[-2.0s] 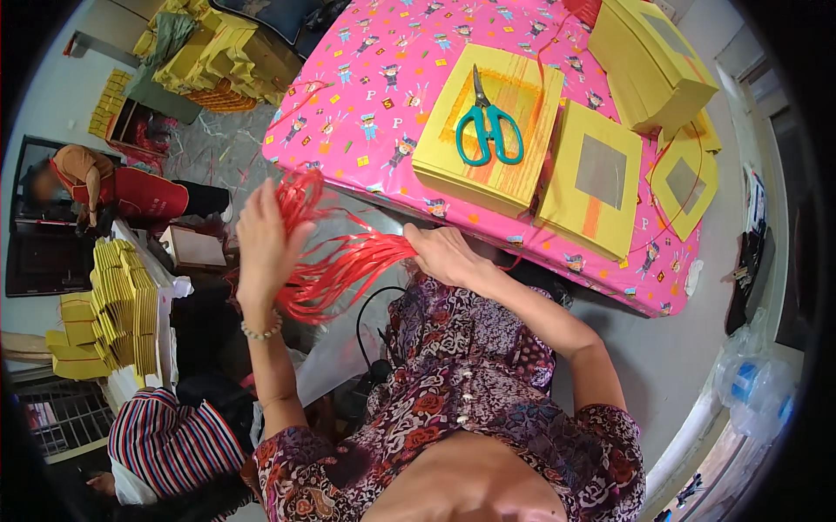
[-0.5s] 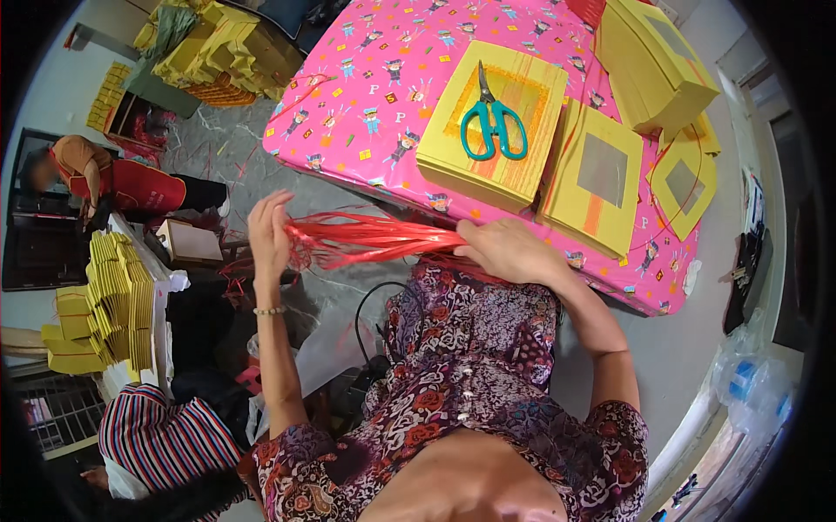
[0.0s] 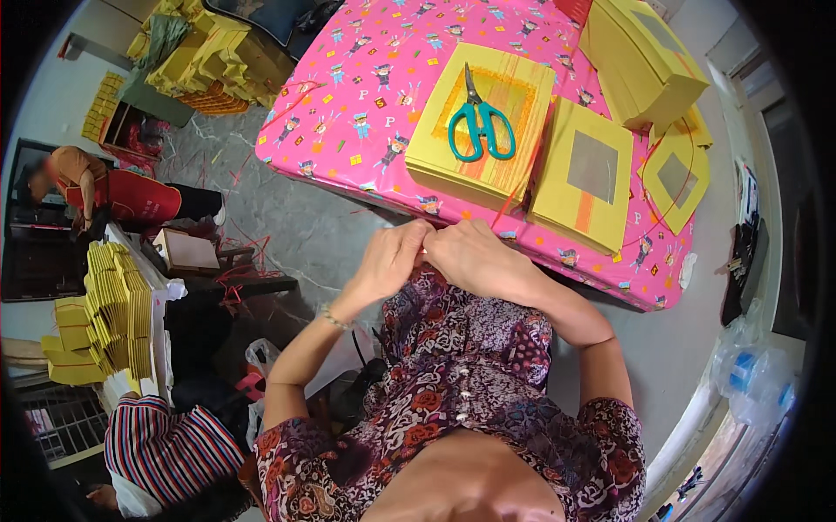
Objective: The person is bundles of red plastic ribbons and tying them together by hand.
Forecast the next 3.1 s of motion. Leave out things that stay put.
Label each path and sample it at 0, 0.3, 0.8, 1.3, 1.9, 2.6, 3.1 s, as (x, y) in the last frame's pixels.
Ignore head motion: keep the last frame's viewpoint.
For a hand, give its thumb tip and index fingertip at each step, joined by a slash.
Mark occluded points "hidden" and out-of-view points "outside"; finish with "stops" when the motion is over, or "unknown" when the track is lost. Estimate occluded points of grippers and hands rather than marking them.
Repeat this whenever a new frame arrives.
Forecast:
bundle of red plastic ribbons: (422, 256) (408, 252) (389, 237) (437, 255) (424, 241) (455, 257) (468, 239)
left hand: (431, 239)/(439, 232) (374, 233)/(367, 244) (306, 216)/(309, 218) (445, 246)/(444, 258) (353, 235)/(351, 235) (449, 273)/(451, 252) (463, 259)/(469, 247)
right hand: (430, 254)/(438, 240) (436, 270)/(453, 252) (474, 252)/(486, 238) (452, 251)/(451, 239) (498, 250)/(510, 237) (481, 264)/(491, 250) (485, 253)/(493, 228)

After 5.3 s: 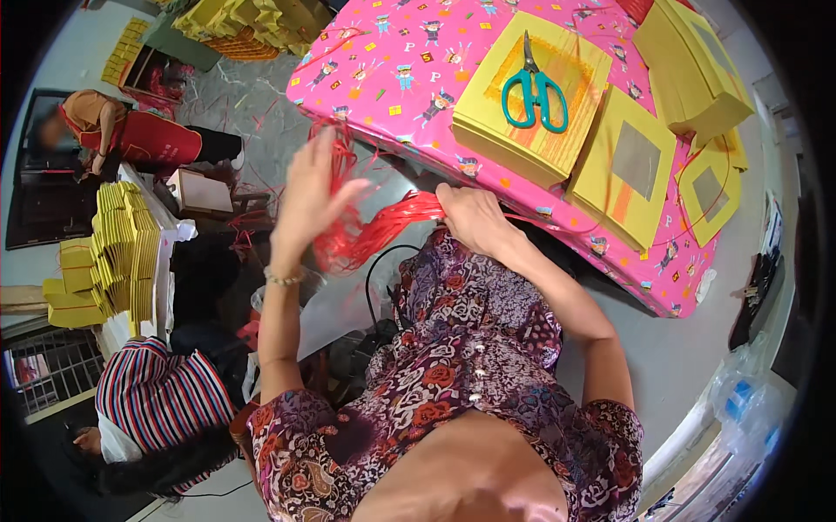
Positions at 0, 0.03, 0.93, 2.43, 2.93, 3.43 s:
bundle of red plastic ribbons: (376, 231) (387, 220) (418, 173) (474, 211) (483, 226) (483, 208)
left hand: (363, 180)/(332, 126) (381, 191)/(355, 131) (315, 172)/(300, 166) (376, 218)/(368, 203) (495, 242)/(485, 216) (402, 226)/(396, 210)
right hand: (451, 212)/(452, 202) (448, 211)/(450, 201) (518, 221)/(531, 220) (550, 233)/(561, 220) (495, 234)/(504, 218) (570, 226)/(574, 214)

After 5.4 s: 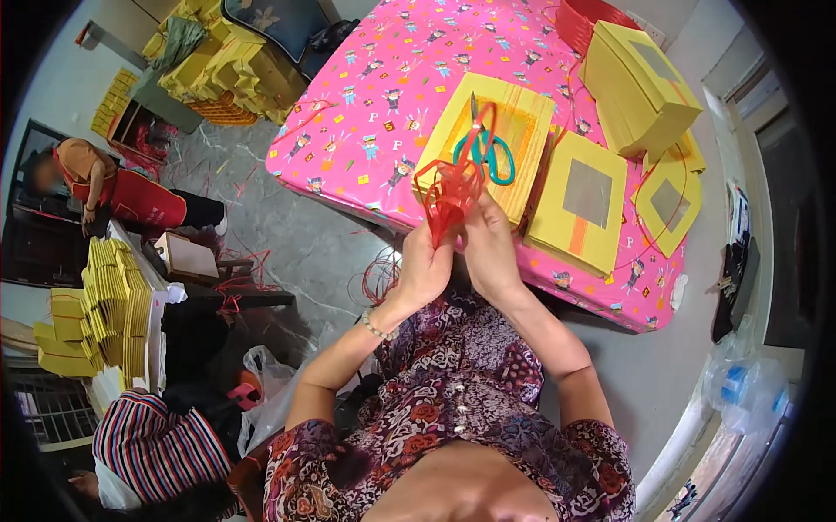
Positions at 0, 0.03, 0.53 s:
bundle of red plastic ribbons: (447, 202) (445, 202) (305, 173)
left hand: (455, 228)/(454, 206) (453, 227)/(452, 206) (320, 165)/(351, 199)
right hand: (464, 194)/(448, 172) (462, 197)/(447, 172) (389, 283)/(391, 250)

